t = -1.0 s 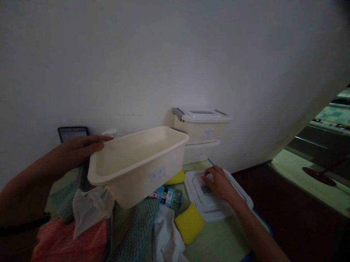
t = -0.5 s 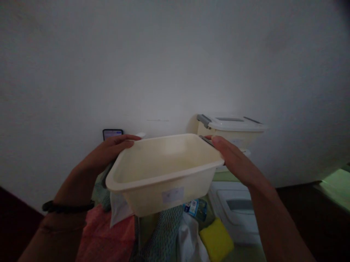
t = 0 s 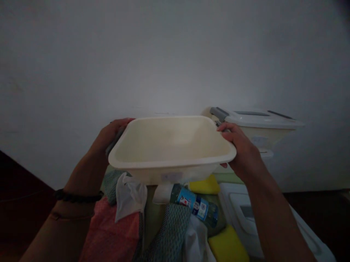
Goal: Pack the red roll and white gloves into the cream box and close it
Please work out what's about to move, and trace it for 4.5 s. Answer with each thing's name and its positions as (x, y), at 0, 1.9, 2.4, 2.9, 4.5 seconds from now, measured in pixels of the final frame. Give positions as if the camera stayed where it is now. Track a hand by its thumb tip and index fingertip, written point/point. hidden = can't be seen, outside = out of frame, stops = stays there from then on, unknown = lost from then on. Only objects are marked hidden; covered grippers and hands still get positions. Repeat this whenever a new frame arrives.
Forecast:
open cream plastic box: (172, 148) (175, 141) (177, 141) (177, 142) (211, 146)
right hand: (220, 135)/(218, 132) (221, 137)/(217, 132) (220, 138)/(216, 132) (226, 132)/(221, 131) (269, 130)/(259, 124)

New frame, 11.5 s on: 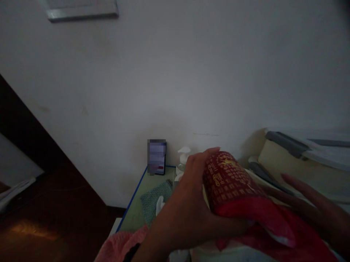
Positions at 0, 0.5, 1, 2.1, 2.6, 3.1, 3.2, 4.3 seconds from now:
red roll of bags with printed wrapper: (243, 198) (235, 195) (232, 193) (266, 174) (248, 185) (261, 207) (259, 205) (245, 167)
left hand: (252, 229)/(218, 151) (258, 222)/(230, 163) (255, 230)/(234, 164) (246, 188)/(227, 157) (232, 180)/(215, 152) (242, 202)/(235, 158) (240, 199)/(232, 158) (259, 206)/(212, 142)

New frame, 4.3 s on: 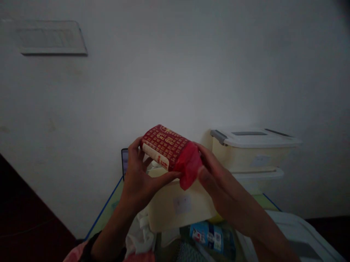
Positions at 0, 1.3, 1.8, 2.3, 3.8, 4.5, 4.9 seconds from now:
red roll of bags with printed wrapper: (170, 151) (169, 157) (172, 163) (174, 166) (175, 165) (175, 161) (178, 164)
left hand: (179, 174)/(149, 138) (176, 176)/(155, 137) (176, 170)/(163, 141) (179, 176)/(168, 144) (181, 193)/(171, 143) (181, 181)/(159, 136) (186, 189)/(166, 139)

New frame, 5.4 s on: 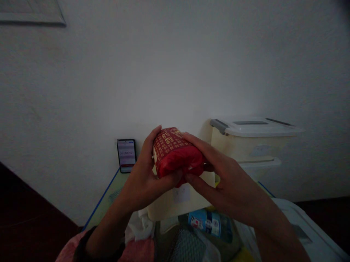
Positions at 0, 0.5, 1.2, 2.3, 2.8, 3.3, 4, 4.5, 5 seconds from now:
red roll of bags with printed wrapper: (176, 154) (181, 156) (177, 155) (168, 147) (165, 153) (163, 150) (168, 155) (171, 150) (189, 136)
left hand: (183, 172)/(162, 128) (186, 184)/(171, 129) (184, 177)/(171, 132) (171, 161)/(155, 127) (142, 152)/(166, 138) (156, 153)/(152, 132) (167, 167)/(156, 134) (169, 166)/(153, 128) (177, 156)/(156, 139)
right hand: (188, 176)/(181, 135) (192, 172)/(184, 137) (192, 170)/(181, 138) (178, 174)/(175, 155) (188, 179)/(186, 156) (191, 173)/(180, 153) (194, 183)/(174, 158) (188, 189)/(181, 138) (200, 155)/(196, 136)

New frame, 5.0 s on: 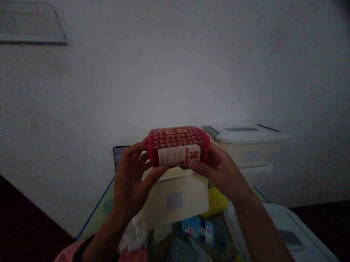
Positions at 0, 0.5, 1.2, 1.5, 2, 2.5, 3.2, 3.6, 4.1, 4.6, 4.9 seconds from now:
red roll of bags with printed wrapper: (178, 146) (181, 147) (182, 149) (181, 146) (176, 150) (172, 152) (163, 156) (164, 153) (166, 152) (160, 161) (152, 162)
left hand: (167, 165)/(147, 150) (169, 167)/(150, 153) (170, 172)/(155, 154) (165, 166)/(158, 148) (160, 170)/(160, 157) (159, 178)/(154, 144) (147, 162)/(148, 153) (155, 170)/(150, 155) (161, 167)/(148, 156) (159, 186)/(150, 144) (142, 181)/(144, 144)
right hand: (188, 165)/(186, 146) (190, 167)/(189, 148) (191, 166)/(189, 149) (191, 169)/(190, 152) (187, 175)/(187, 150) (184, 169)/(185, 150) (182, 178)/(174, 164) (183, 184)/(174, 162) (180, 171)/(176, 152) (174, 182)/(183, 156) (183, 179)/(181, 153)

